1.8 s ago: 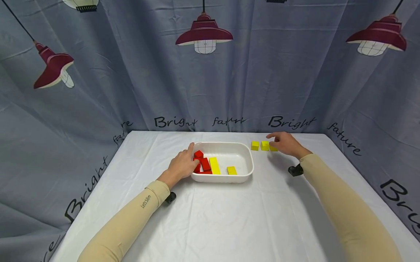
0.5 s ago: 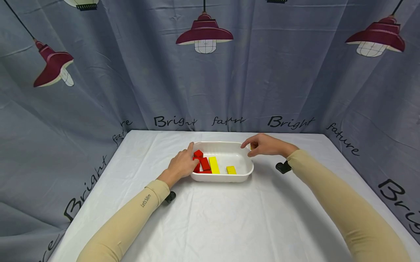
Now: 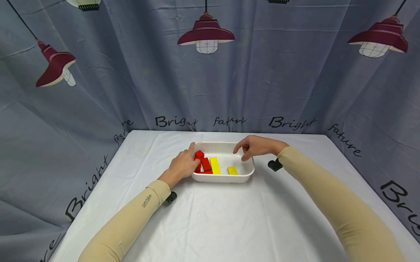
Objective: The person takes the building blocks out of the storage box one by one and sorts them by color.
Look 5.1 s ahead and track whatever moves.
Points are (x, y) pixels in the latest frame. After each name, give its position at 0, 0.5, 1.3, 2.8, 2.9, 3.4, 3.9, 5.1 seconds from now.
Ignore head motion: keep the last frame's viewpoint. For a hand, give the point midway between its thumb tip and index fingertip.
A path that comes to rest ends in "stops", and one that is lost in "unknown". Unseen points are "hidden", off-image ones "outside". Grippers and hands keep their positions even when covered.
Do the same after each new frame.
short yellow rectangular block: (232, 171) (232, 171) (232, 171) (226, 168) (226, 168) (226, 169) (226, 168) (227, 161)
right hand: (243, 157) (237, 161) (236, 168) (234, 165) (233, 165) (231, 166) (233, 167) (237, 161)

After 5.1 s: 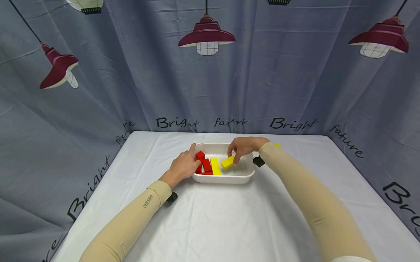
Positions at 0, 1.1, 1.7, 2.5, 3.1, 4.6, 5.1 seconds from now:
short yellow rectangular block: (228, 162) (248, 145) (261, 147) (260, 154) stops
right hand: (237, 162) (258, 146) (269, 149) (268, 155) (268, 155) (247, 147) (235, 151)

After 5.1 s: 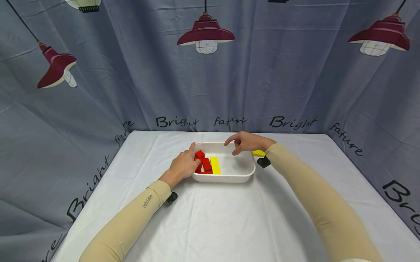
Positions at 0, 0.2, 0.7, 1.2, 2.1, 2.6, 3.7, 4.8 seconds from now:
long yellow rectangular block: (215, 166) (215, 166) (215, 166) (215, 166) (219, 167) (221, 168) (231, 161) (255, 148)
right hand: (234, 150) (230, 152) (225, 156) (222, 160) (226, 164) (227, 166) (242, 157) (267, 147)

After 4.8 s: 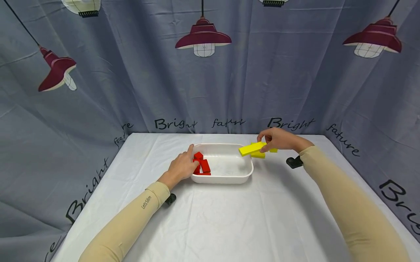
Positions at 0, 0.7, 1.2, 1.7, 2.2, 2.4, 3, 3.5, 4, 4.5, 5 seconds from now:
long yellow rectangular block: (253, 148) (269, 147) (278, 151) (280, 156) (278, 155) stops
right hand: (264, 148) (282, 148) (290, 154) (292, 158) (291, 158) (291, 157) (289, 155) (282, 155) (271, 154) (261, 154) (247, 152)

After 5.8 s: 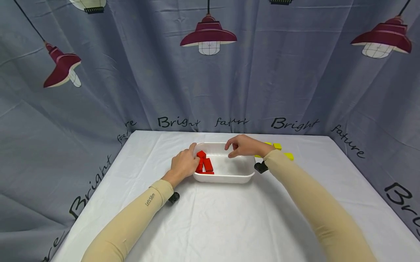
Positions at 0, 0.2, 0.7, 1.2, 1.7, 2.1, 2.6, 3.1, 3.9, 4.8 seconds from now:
red rectangular block: (208, 165) (208, 165) (208, 165) (208, 165) (209, 166) (210, 166) (211, 167) (214, 167) (217, 163) (235, 158)
right hand: (232, 154) (227, 155) (219, 158) (215, 161) (216, 162) (216, 162) (215, 163) (222, 164) (227, 161) (246, 158)

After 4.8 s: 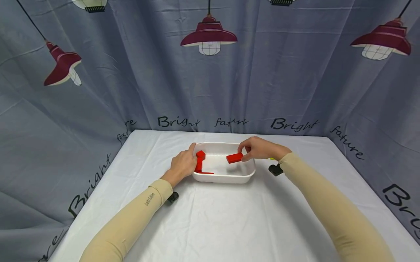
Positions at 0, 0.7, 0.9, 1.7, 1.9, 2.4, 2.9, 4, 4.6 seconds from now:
red rectangular block: (234, 158) (253, 160) (257, 161) (269, 166) (268, 167) (265, 169) stops
right hand: (245, 158) (264, 161) (269, 162) (279, 167) (278, 169) (275, 170) (273, 170) (265, 154) (246, 149)

